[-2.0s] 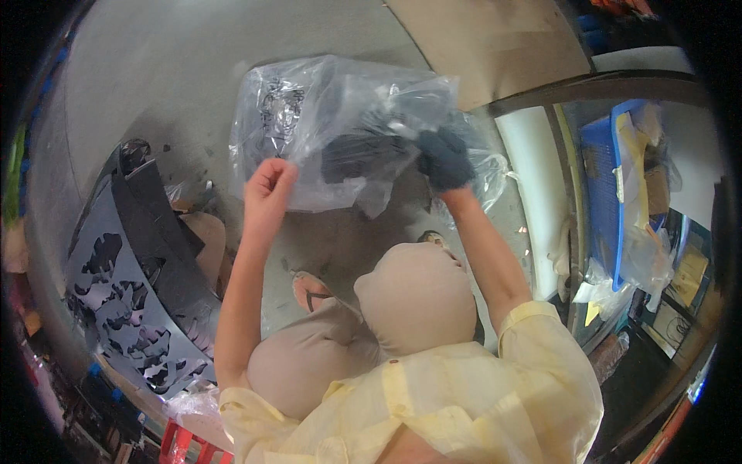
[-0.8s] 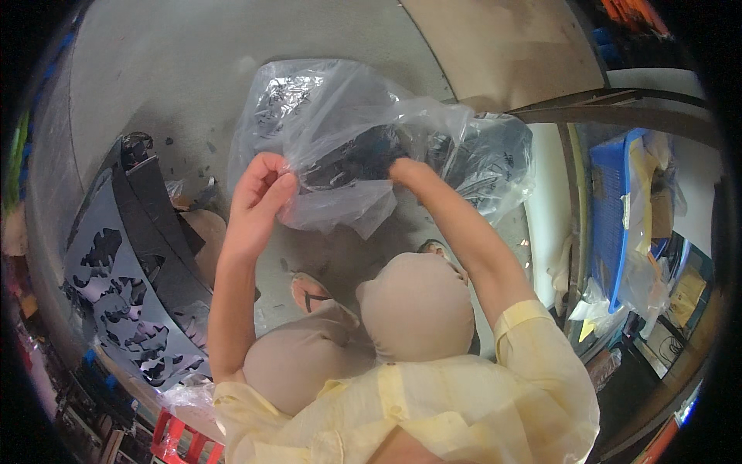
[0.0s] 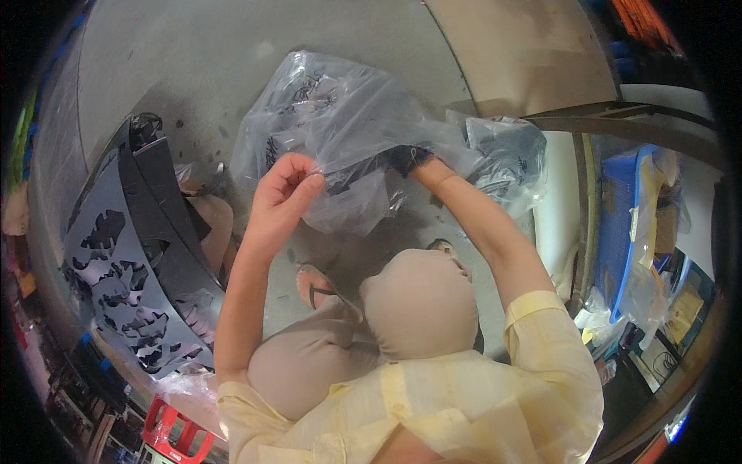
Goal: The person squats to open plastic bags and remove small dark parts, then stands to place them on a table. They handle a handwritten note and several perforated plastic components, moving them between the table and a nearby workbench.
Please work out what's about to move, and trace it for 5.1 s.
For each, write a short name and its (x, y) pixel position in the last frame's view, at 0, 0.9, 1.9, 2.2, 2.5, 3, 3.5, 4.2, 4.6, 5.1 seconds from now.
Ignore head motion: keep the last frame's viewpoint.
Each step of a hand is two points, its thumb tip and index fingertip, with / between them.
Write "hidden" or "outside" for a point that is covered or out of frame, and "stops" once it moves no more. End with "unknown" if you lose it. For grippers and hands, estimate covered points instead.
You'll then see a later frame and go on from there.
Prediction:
large clear plastic bag: (334, 139) (297, 158) (297, 158) (297, 158) (297, 158) (297, 158) (297, 158) (337, 129) outside (649, 249)
clear bag of dark parts: (359, 148) (551, 177) (409, 130) (416, 103) (428, 108) (446, 106) (471, 63) stops
left hand: (314, 177)/(313, 173) (448, 108)/(454, 122) (368, 111)/(398, 103) (358, 116)/(390, 100) (363, 119)/(393, 108) (381, 110)/(415, 103) (362, 122)/(349, 97) (246, 123)/(253, 128) unknown
right hand: (381, 152)/(378, 145) (613, 230)/(628, 209) (478, 145)/(456, 134) (507, 137)/(503, 114) (526, 128)/(520, 111) (542, 117)/(539, 102) (527, 102)/(523, 101) (448, 161)/(449, 155) (403, 143)/(406, 113) (692, 247)/(695, 247)

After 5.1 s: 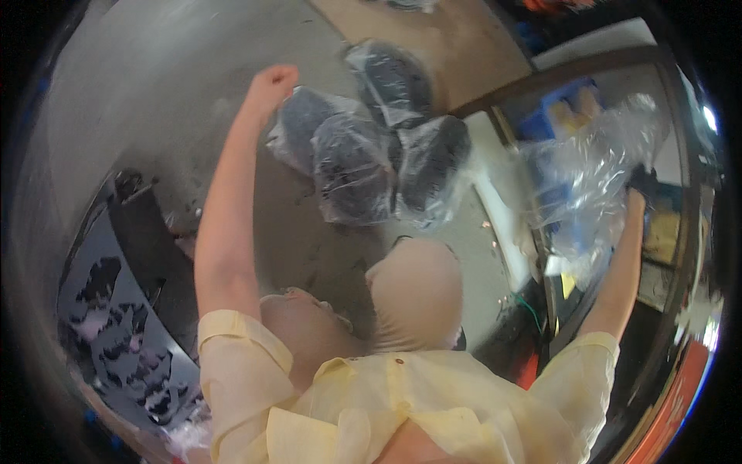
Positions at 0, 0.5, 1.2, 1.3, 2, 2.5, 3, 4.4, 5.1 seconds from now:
large clear plastic bag: (591, 180) (567, 167) stops
clear bag of dark parts: (354, 171) (354, 171) (347, 169) (348, 168) (361, 228) stops
clear bag of dark parts: (301, 128) (301, 128) (301, 128) (301, 128) (301, 128) (314, 115) (287, 102) hidden hidden
left hand: (296, 77)/(295, 75) (305, 158)/(296, 156) (290, 158)/(292, 163) (299, 161)/(299, 165) (280, 160)/(269, 161) (295, 148)/(289, 152) (248, 120)/(260, 110) unknown
right hand: (636, 163)/(639, 162) (628, 170)/(638, 167) (383, 144)/(380, 147) (380, 146)/(377, 149) (401, 209)/(395, 207) (363, 160)/(373, 153) (343, 139)/(344, 145) unknown

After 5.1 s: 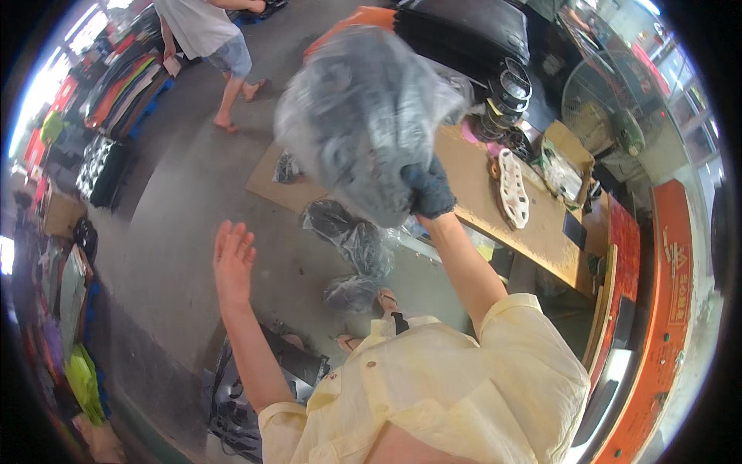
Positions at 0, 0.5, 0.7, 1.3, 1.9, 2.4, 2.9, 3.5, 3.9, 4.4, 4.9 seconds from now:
clear bag of dark parts: (362, 122) (439, 155) (439, 155) (439, 155) (436, 156) (447, 171) (442, 175) (440, 181) stops
white perforated piece with dark underside: (512, 189) (512, 189) (512, 189) (513, 184) (518, 170) (518, 170) (512, 172) (539, 193) (543, 199) (540, 197) (536, 192)
left hand: (230, 237)/(231, 225) (304, 279)/(305, 275) (305, 286)/(306, 283) (330, 304)/(329, 302) (424, 185)/(407, 170) (417, 187)/(415, 175) (446, 219)/(445, 211) (425, 219)/(427, 216) (418, 221)/(420, 217) (418, 235)/(418, 227) (416, 257)/(417, 250)
right hand: (403, 171)/(399, 154) (400, 271)/(396, 267) (428, 271)/(428, 265) (503, 218)/(520, 208) (471, 175)/(468, 167) (478, 215)/(478, 204) (494, 204)/(515, 185) (550, 203)/(536, 199) (553, 209)/(537, 203) (550, 201)/(533, 193) (555, 192)/(538, 183)

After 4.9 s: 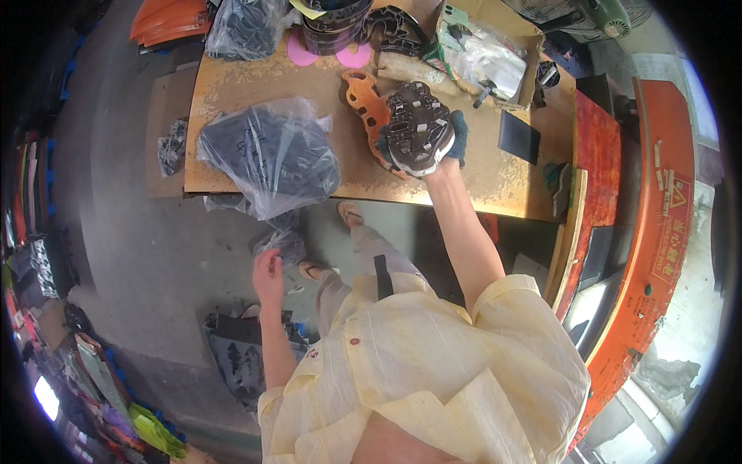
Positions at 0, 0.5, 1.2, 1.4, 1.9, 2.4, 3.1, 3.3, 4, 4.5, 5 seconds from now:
clear bag of dark parts: (269, 154) (269, 154) (277, 155) (278, 151) (254, 205) (151, 314) (84, 313) (72, 329) (44, 327) (43, 344) (39, 340)
left hand: (277, 260)/(276, 251) (286, 267)/(285, 258) (275, 205)/(274, 201) (284, 199)/(286, 198) (245, 248)/(235, 230) (147, 354)/(143, 341) (126, 360)/(128, 357) (139, 368)/(140, 366) (64, 344)/(64, 340) (46, 356)/(43, 347) (41, 348)/(41, 344)
right hand: (459, 117)/(428, 99) (463, 118)/(432, 100) (394, 152)/(403, 119) (340, 134)/(347, 123) (285, 169)/(283, 175) (151, 294)/(153, 292) (79, 310)/(81, 307) (69, 324)/(71, 322) (43, 329)/(42, 324) (42, 337)/(43, 334) (37, 333)/(38, 332)

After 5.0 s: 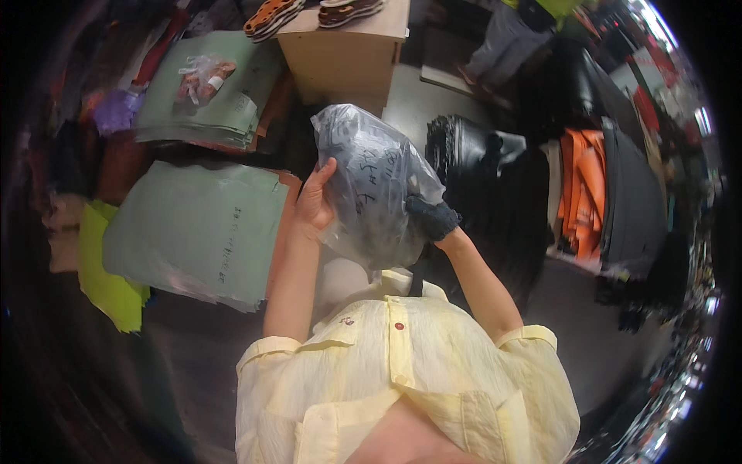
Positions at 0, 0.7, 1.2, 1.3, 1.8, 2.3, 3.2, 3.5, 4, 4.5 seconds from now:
clear bag of dark parts: (373, 186) (351, 66) (327, 24) (327, 26) (320, 32) (323, 41) (307, 64) (310, 74) (289, 98) (277, 121)
left hand: (332, 158)/(342, 149) (321, 45)/(324, 42) (300, 22)/(300, 24) (301, 22)/(300, 24) (295, 31)/(292, 32) (291, 47)/(292, 50) (284, 70)/(284, 73) (284, 82)/(285, 81) (261, 114)/(263, 112) (258, 138)/(260, 135)
right hand: (409, 199)/(402, 183) (381, 62)/(374, 67) (356, 11)/(355, 21) (355, 12)/(354, 23) (355, 24)/(350, 30) (362, 33)/(356, 33) (363, 11)/outside (361, 13)/outside (359, 8)/outside (280, 21)/(252, 16)

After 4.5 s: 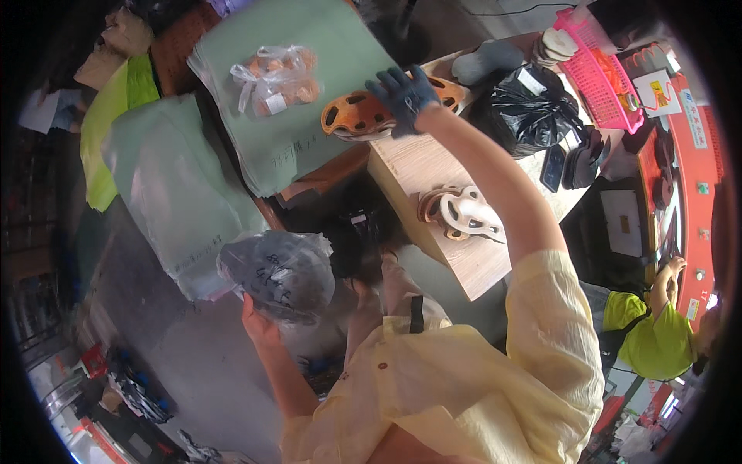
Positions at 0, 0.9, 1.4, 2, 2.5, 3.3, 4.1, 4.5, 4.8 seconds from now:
clear bag of dark parts: (278, 275) (285, 267) (285, 263) (284, 264) (276, 260) (284, 264) (282, 247) (278, 225) (279, 241)
orange perforated shoe piece: (388, 107) (419, 169) (419, 168) (424, 167) (431, 166) (426, 159) hidden hidden hidden
cream perforated shoe piece: hidden (396, 112) (396, 112) (396, 112) (396, 112) (391, 113) (411, 165) (423, 164) (418, 166)
left hand: (245, 292)/(253, 277) (249, 286)/(257, 270) (251, 283)/(259, 271) (249, 282)/(258, 269) (240, 279)/(249, 269) (254, 286)/(259, 271) (253, 274)/(257, 256) (266, 260)/(257, 237) (241, 259)/(250, 245)
right hand: (398, 130)/(374, 83) (417, 180)/(407, 151) (415, 181)/(404, 151) (418, 169)/(409, 152) (421, 174)/(410, 149) (402, 132)/(375, 84) (419, 189)/(399, 140) (430, 188)/(413, 138) (426, 193)/(405, 140)

